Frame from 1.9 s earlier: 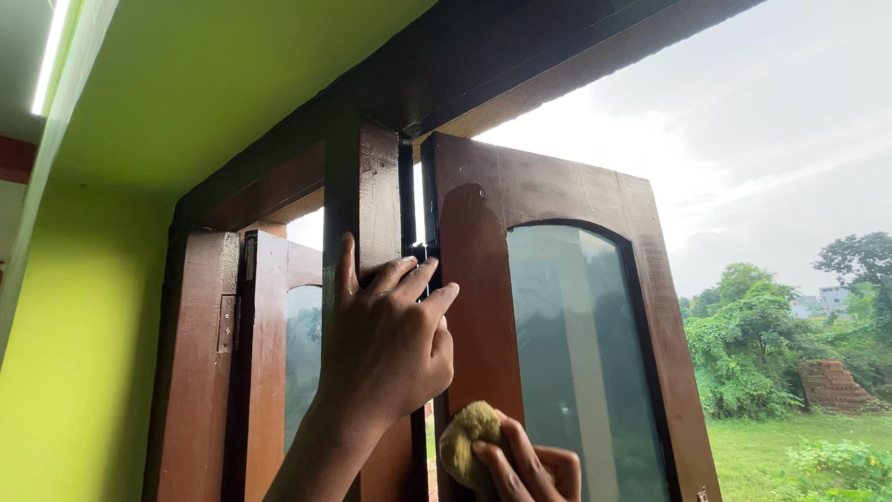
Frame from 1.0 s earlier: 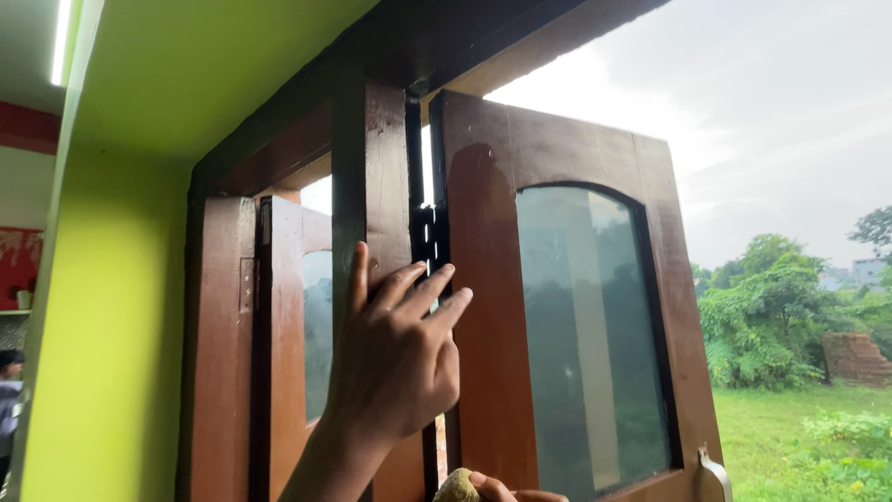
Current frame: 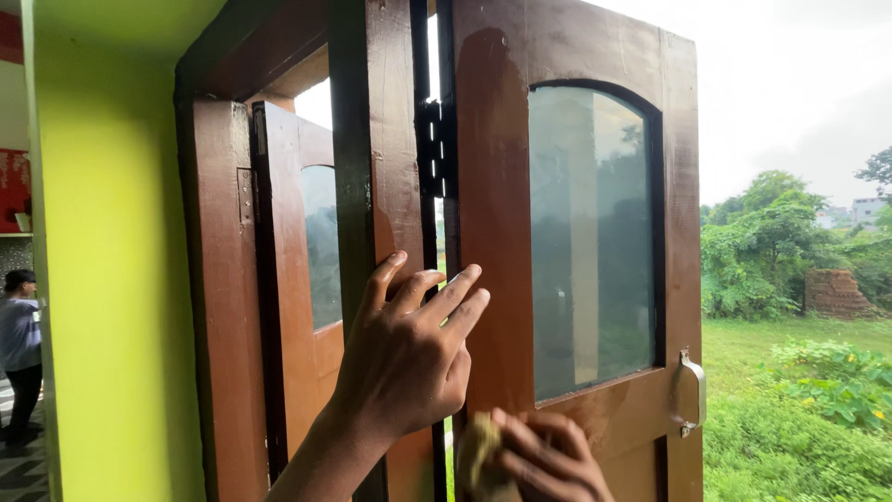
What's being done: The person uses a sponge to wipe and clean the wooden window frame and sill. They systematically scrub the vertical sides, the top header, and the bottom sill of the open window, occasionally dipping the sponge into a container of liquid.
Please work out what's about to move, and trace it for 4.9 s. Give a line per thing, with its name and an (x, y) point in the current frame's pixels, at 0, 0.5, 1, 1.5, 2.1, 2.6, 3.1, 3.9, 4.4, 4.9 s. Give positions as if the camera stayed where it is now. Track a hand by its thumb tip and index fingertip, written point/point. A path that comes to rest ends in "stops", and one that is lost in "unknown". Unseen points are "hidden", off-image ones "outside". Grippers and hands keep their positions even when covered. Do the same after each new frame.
yellow sponge: (481, 453) outside (518, 439) outside outside outside outside outside outside (615, 500)
brown wooden window shutter with glass pane: (588, 321) (588, 321) (588, 321) (588, 321) (588, 321) (588, 321) (588, 321) (588, 321) (588, 321) (646, 501)
left hand: (450, 337)/(474, 291) (469, 405)/(480, 354) (501, 478)/(490, 422) outside outside outside outside outside outside outside
right hand: (513, 458)/(503, 450) outside/(508, 493) (546, 487)/(531, 458) outside outside outside outside outside outside outside

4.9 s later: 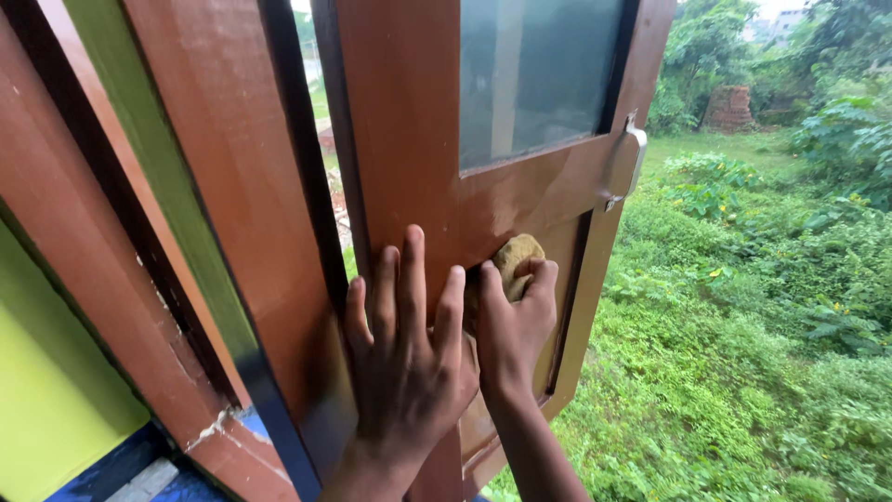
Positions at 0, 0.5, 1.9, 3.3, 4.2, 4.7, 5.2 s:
yellow sponge: (516, 264) (495, 383) (573, 425) (502, 498) outside (497, 459) (562, 420)
brown wooden window shutter with glass pane: (523, 160) (515, 146) (537, 171) (526, 185) (531, 188) (548, 166) (533, 159)
left hand: (456, 316)/(451, 271) (460, 288)/(464, 233) (465, 377)/(497, 341) (480, 410)/(499, 386) (473, 408)/(479, 395) (469, 433)/(471, 395) (506, 373)/(522, 324)
right hand: (494, 274)/(518, 282) (498, 367)/(505, 381) (575, 418)/(584, 432) (507, 488)/(518, 499) (451, 501)/outside (493, 455)/(510, 452) (568, 416)/(571, 425)

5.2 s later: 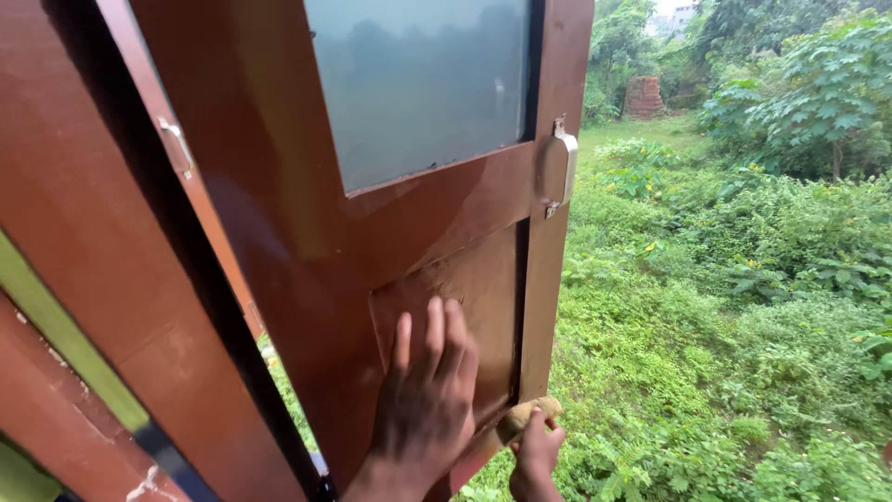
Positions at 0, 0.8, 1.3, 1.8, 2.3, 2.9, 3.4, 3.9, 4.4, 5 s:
yellow sponge: (530, 416) (496, 276) (507, 234) (535, 213) (508, 55) outside outside outside outside outside
brown wooden window shutter with glass pane: (435, 165) (376, 159) (377, 146) (380, 147) (332, 104) outside outside outside outside outside
left hand: (448, 384)/(454, 332) (443, 239)/(410, 171) (439, 237)/(410, 182) (430, 249)/(417, 177) (338, 119)/(334, 70) outside outside outside outside outside
right hand: (534, 411)/(540, 419) (506, 263)/(520, 274) (520, 216)/(529, 232) (536, 204)/(564, 216) (509, 41)/(546, 57) outside outside outside outside outside

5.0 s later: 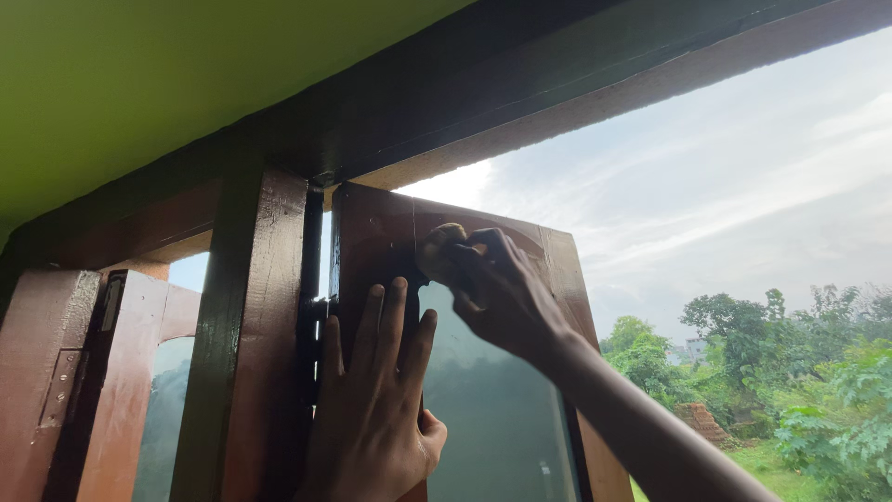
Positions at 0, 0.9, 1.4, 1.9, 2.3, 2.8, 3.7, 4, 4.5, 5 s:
yellow sponge: (442, 251) (519, 319) (361, 245) (358, 295) (377, 367) (313, 307) (317, 459) outside outside hidden
brown wooden window shutter with glass pane: (488, 425) (477, 463) (447, 446) outside stops
left hand: (424, 411)/(425, 309) (402, 406)/(406, 303) (373, 395)/(364, 314) (342, 381)/(321, 302) (338, 407)/(297, 307) (277, 402)/(228, 355) (263, 444)/(227, 371) (278, 465)/(223, 373) outside/(264, 465) (236, 477)/(272, 363)
right hand: (458, 291)/(451, 254) (520, 313)/(549, 298) (361, 274)/(361, 229) (378, 341)/(369, 286) (395, 423)/(387, 364) (328, 362)/(341, 296) outside/(324, 410) outside outside outside

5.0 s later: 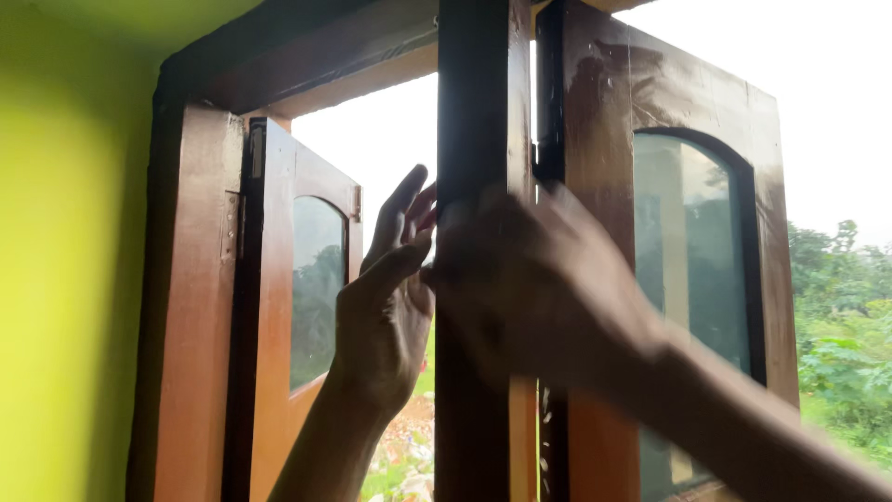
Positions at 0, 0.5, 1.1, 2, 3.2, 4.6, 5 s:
left hand: (421, 244)/(421, 177) (454, 319)/(448, 223) outside outside outside outside outside
right hand: (453, 304)/(435, 293) (451, 372)/(439, 333) outside outside outside outside outside

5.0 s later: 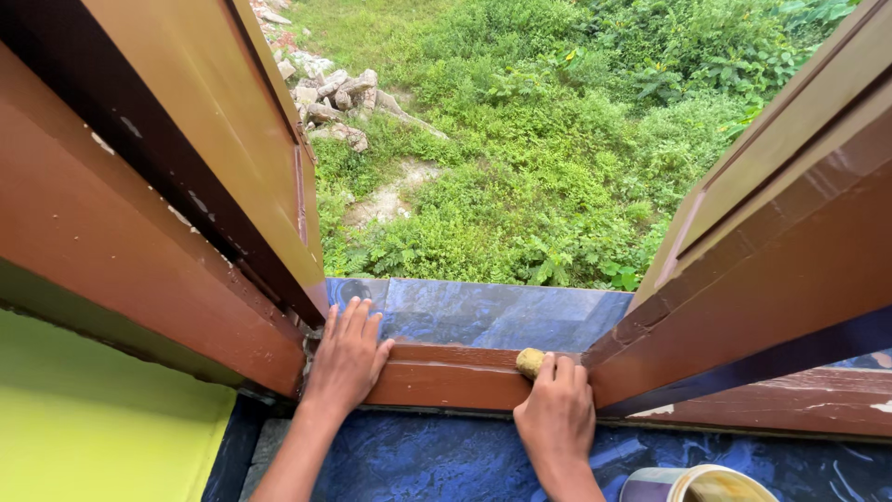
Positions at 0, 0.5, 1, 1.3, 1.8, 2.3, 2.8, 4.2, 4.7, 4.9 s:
yellow sponge: (531, 363) (441, 347) (481, 349) (536, 348) (519, 362) (549, 380) (464, 358) (422, 364) (547, 377) (542, 375)
left hand: (389, 341)/(374, 314) (367, 333)/(363, 310) (363, 335)/(360, 318) (365, 336)/(359, 319) (370, 341)/(364, 326) (371, 339)/(363, 323) (363, 335)/(358, 323) (367, 335)/(362, 324) stops
right hand: (540, 386)/(548, 355) (443, 361)/(446, 362) (488, 375)/(487, 362) (533, 380)/(544, 368) (513, 383)/(527, 358) (537, 393)/(556, 376) (470, 381)/(479, 363) (423, 389)/(436, 353) (540, 396)/(563, 376) (529, 391)/(551, 376)

